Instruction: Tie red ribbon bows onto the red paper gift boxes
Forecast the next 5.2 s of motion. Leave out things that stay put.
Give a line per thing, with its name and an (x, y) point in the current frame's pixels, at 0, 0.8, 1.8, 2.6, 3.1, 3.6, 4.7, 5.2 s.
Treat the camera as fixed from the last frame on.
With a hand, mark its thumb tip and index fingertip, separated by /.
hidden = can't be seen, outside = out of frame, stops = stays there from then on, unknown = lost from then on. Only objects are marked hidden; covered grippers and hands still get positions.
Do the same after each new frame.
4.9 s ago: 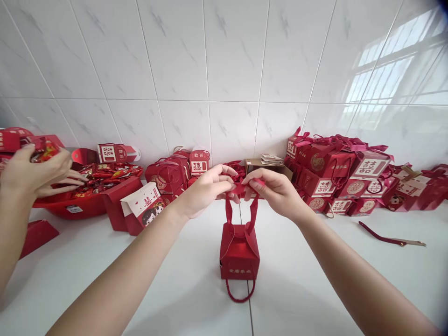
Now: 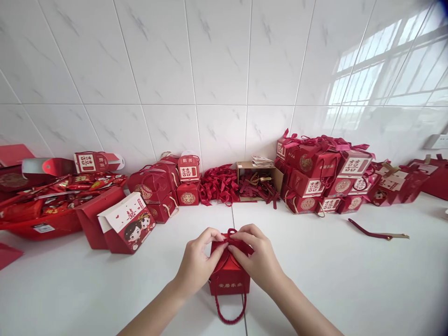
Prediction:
red cube gift box with rope handle: (230, 271) (234, 264) (230, 267) (230, 262) (230, 261) (228, 267) (228, 262) (228, 262)
red satin ribbon: (228, 238) (234, 234) (233, 254) (229, 247) (228, 246) (229, 251) (224, 241) (228, 238)
left hand: (222, 242)/(223, 243) (227, 233)/(226, 229) (223, 242)/(225, 250) (215, 236)/(213, 242) (214, 248)/(226, 239) (217, 259)/(220, 253) (216, 253)/(209, 247) (226, 232)/(223, 237)
right hand: (233, 246)/(228, 239) (237, 232)/(232, 246) (242, 268)/(256, 278) (243, 242)/(222, 254) (242, 244)/(222, 257) (244, 247)/(224, 266) (237, 235)/(234, 234) (236, 233)/(234, 232)

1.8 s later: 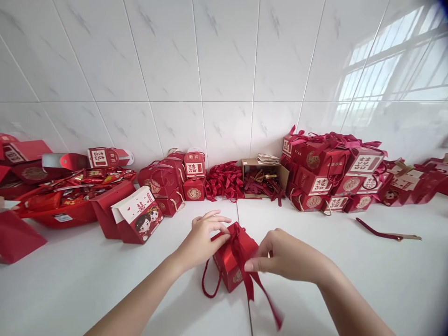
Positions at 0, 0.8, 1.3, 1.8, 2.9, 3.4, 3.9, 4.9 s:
red satin ribbon: (238, 246) (235, 239) (234, 238) (235, 244) (230, 234) stops
left hand: (229, 235)/(230, 243) (221, 229)/(219, 234) (220, 240)/(232, 232) (223, 250)/(226, 245) (222, 245)/(216, 239) (232, 225)/(229, 230) (233, 232)/(230, 230) (231, 235)/(227, 234)
right hand: (248, 259)/(261, 269) (248, 235)/(228, 246) (247, 238)/(228, 248) (249, 240)/(230, 257) (242, 228)/(239, 227) (241, 226)/(240, 226) (243, 222)/(251, 220) (238, 224)/(249, 231)

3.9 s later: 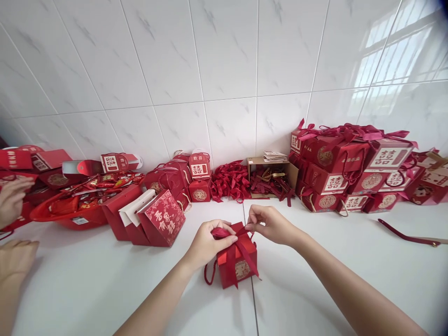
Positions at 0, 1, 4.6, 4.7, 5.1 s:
left hand: (237, 237)/(233, 235) (235, 240)/(231, 239) (237, 244)/(234, 237) (235, 244)/(233, 236) (160, 212)/(132, 207)
right hand: (247, 227)/(256, 224) (241, 229)/(254, 235) unknown

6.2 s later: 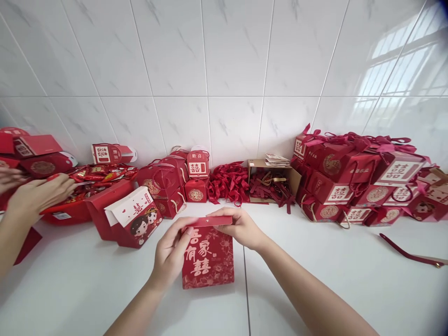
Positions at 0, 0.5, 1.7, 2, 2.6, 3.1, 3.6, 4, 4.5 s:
red floral tapered gift box: (208, 255) (213, 250) (215, 251) (215, 251) (215, 251) (215, 251) (215, 251) (215, 239) (248, 225)
red leather handle strap with gold stud: hidden hidden (264, 187) (237, 218) (279, 280) (293, 273) (281, 276) (263, 244) (286, 257)
left hand: (190, 230)/(191, 218) (201, 236)/(201, 235) (200, 228)/(183, 207) (245, 224)/(248, 210) (251, 240)/(271, 235) (253, 234)/(265, 236) (225, 210)/(227, 210) (210, 221)/(207, 225) (231, 198)/(229, 199)
right hand: (213, 228)/(206, 222) (277, 193)/(276, 191) (265, 189)/(258, 176) (264, 224)/(261, 215) (275, 250)/(276, 234) (278, 248)/(278, 231) (270, 231)/(273, 219) (284, 216)/(287, 205) (261, 203)/(259, 195)

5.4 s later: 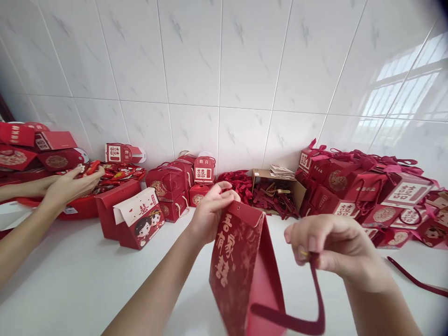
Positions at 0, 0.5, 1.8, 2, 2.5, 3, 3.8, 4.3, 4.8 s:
red floral tapered gift box: (245, 273) (242, 294) (260, 234) (255, 247) (249, 236) (258, 254) (269, 253) (260, 255) (262, 253)
red leather handle strap with gold stud: (320, 308) (273, 303) (271, 214) (247, 214) (249, 200) (238, 212) (253, 247) (246, 235) (250, 248)
left hand: (234, 193)/(232, 191) (257, 214)/(269, 220) (259, 225)/(240, 203) (241, 216)/(229, 214) (237, 202)/(232, 195) (236, 215)/(250, 211) (253, 237)/(268, 239) (255, 229)/(262, 231) (262, 242)/(261, 233)
right hand: (320, 265)/(321, 257) (267, 260)/(265, 255) (270, 212)/(273, 221) (266, 218)/(271, 228) (263, 211)/(263, 215) (272, 244)/(270, 248) (277, 248)/(273, 254) (268, 240)/(265, 236) (273, 249)/(272, 248)

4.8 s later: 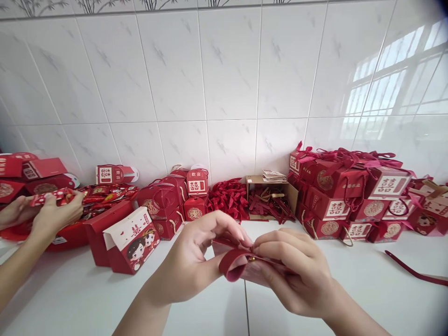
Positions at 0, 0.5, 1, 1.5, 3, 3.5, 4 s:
red floral tapered gift box: (251, 266) (246, 262) (245, 266) (252, 306) hidden (363, 251) (363, 251)
red leather handle strap with gold stud: (233, 263) (236, 245) (238, 241) (247, 237) hidden hidden hidden
red leather handle strap with gold stud: (417, 274) (417, 274) (417, 274) (417, 274) hidden hidden (441, 175)
left hand: (244, 256)/(242, 247) (242, 242)/(233, 222) (247, 245)/(236, 223) (246, 239)/(242, 215) (180, 212)/(178, 191) (167, 211)/(167, 192) (199, 219)/(200, 204)
right hand: (258, 261)/(255, 261) (254, 247)/(249, 239) (253, 242)/(260, 251) (247, 263)/(250, 264) unknown

